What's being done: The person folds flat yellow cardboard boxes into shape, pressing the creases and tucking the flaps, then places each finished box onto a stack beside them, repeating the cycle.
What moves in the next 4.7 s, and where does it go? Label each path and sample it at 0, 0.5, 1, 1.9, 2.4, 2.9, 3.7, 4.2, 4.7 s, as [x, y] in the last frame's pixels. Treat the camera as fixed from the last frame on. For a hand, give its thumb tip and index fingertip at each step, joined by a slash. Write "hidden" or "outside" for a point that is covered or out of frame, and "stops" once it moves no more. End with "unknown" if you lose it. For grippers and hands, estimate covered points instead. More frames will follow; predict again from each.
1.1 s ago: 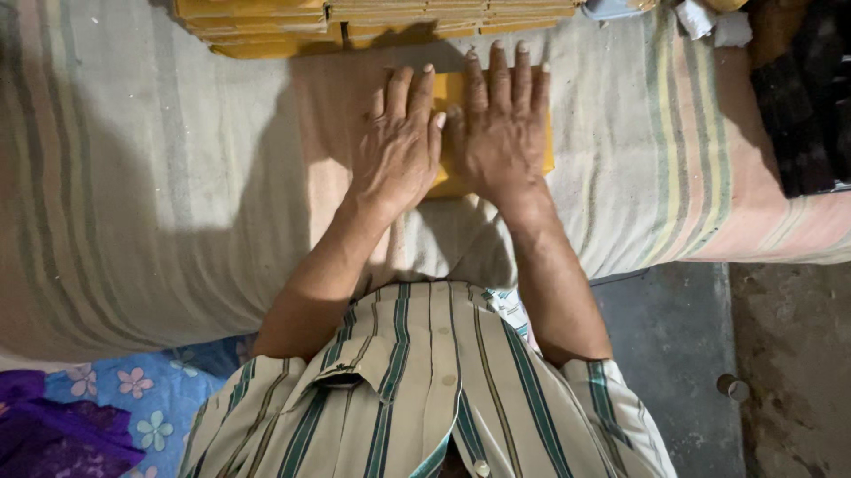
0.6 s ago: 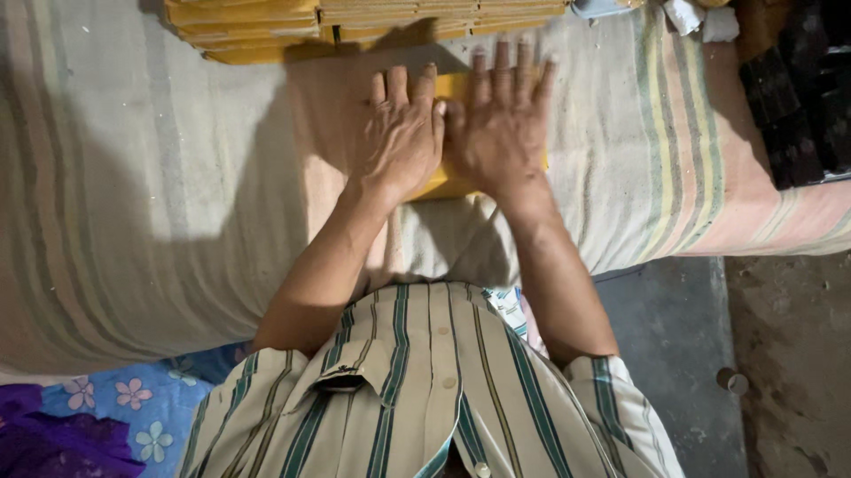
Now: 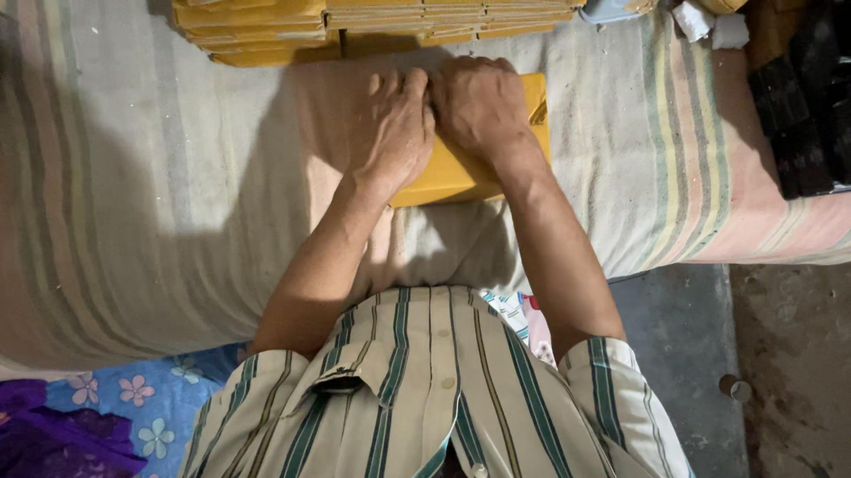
yellow cardboard box: [465, 137] [465, 139] [450, 138] [452, 130] [429, 134] [447, 136] stops
left hand: [425, 108]/[418, 95] [429, 95]/[415, 91] [438, 90]/[415, 87] [408, 109]/[384, 55] [384, 106]/[370, 67] [386, 95]/[381, 63] [388, 90]/[390, 71] [378, 90]/[381, 84] [423, 132]/[402, 81]
right hand: [435, 81]/[450, 89] [437, 92]/[457, 87] [502, 70]/[515, 71] [520, 64]/[498, 58] [480, 86]/[489, 69] [420, 90]/[433, 84] [461, 73]/[488, 91] [400, 91]/[417, 77] [422, 188]/[451, 89]

